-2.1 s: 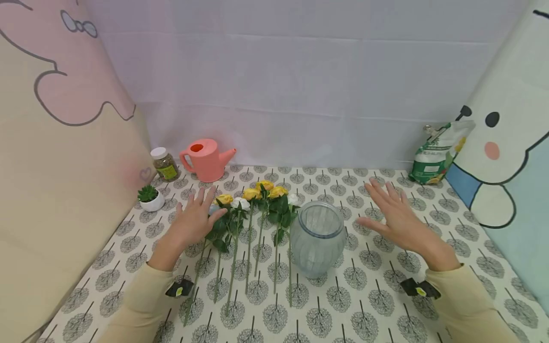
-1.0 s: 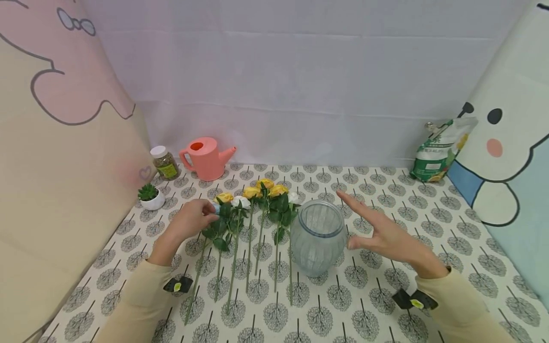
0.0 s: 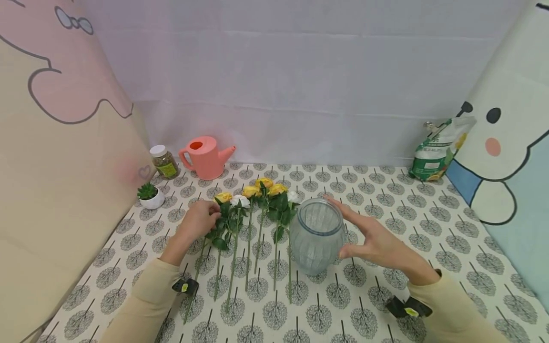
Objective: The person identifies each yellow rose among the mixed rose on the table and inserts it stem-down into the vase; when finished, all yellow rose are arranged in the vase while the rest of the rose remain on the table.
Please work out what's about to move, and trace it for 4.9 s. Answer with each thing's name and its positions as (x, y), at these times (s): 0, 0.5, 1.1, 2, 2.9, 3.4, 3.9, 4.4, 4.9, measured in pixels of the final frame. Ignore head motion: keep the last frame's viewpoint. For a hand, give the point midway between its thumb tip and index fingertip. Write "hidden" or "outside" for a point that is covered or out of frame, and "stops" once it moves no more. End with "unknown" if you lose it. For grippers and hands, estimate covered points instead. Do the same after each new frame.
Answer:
yellow rose with leafy stem: (220, 241) (220, 241) (221, 241) (219, 237) (216, 232) (220, 231) (216, 227) (215, 225) (210, 222)
left hand: (219, 214) (224, 222) (219, 212) (217, 206) (215, 200) (224, 203) (217, 198) (209, 193) (201, 190)

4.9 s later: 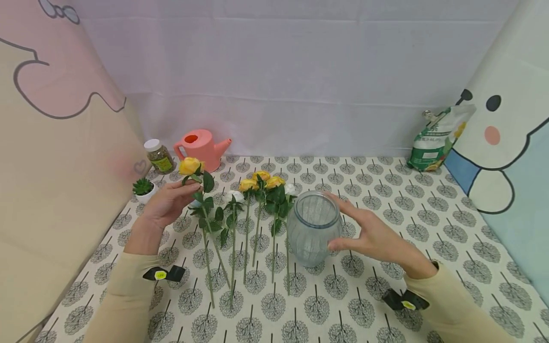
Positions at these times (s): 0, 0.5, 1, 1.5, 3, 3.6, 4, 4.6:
yellow rose with leafy stem: (207, 217) (204, 207) (203, 204) (199, 195) (198, 160) (213, 154) (239, 160) (263, 168)
left hand: (197, 186) (189, 176) (185, 172) (181, 170) (164, 132) (178, 128) (211, 135) (243, 150)

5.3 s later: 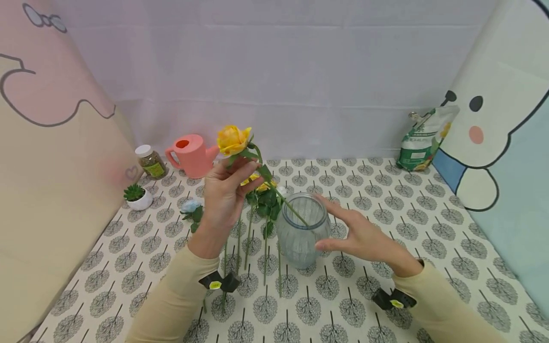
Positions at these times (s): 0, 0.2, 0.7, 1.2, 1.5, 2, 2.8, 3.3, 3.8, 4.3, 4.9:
yellow rose with leafy stem: (264, 174) (267, 176) (275, 184) (282, 190) (285, 192) (288, 195) (291, 197) stops
left hand: (249, 160) (251, 161) (263, 171) (271, 180) (274, 183) (279, 185) (282, 190) (285, 194) (286, 192) (269, 188) (222, 196)

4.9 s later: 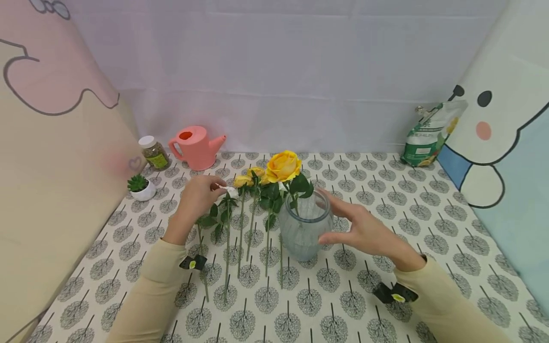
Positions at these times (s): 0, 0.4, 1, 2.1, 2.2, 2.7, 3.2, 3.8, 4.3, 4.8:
yellow rose with bare stem: (241, 222) (241, 222) (241, 222) (241, 222) (241, 222) (242, 222) (242, 216) (242, 206) (238, 188) (228, 171)
white rose: (228, 238) (228, 238) (223, 237) (217, 238) stops
left hand: (226, 190) (232, 212) (228, 205) (241, 199) (243, 198) (246, 197) (241, 187) (236, 174) (223, 160) (207, 146)

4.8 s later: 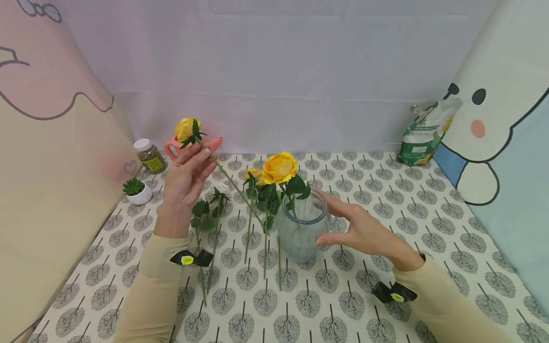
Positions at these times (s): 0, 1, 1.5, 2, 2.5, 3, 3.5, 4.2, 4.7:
yellow rose with bare stem: (225, 173) (203, 163) (193, 160) (212, 167) (225, 172) (241, 178) (253, 182) (265, 189) (270, 192)
left hand: (203, 148) (172, 142) (159, 145) (179, 153) (200, 159) (225, 168) (241, 175) (257, 179) (263, 182)

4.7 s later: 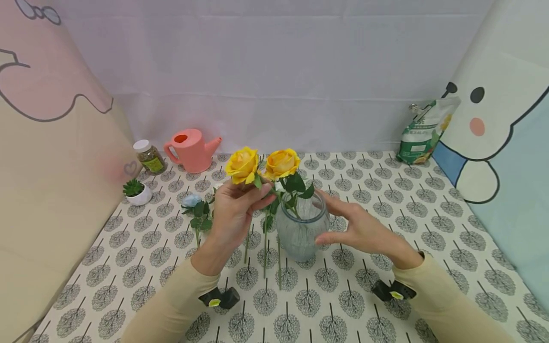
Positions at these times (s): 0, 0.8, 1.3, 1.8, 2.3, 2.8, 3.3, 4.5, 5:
yellow rose with bare stem: (269, 191) (282, 196) (283, 195) stops
yellow rose with leafy stem: (248, 238) (248, 238) (248, 238) (248, 238) (248, 238) (248, 238) (251, 211) (245, 208) (246, 205)
left hand: (262, 181) (276, 189) (278, 188) (267, 180) (246, 168) (246, 182) (247, 187) (245, 186) (242, 172)

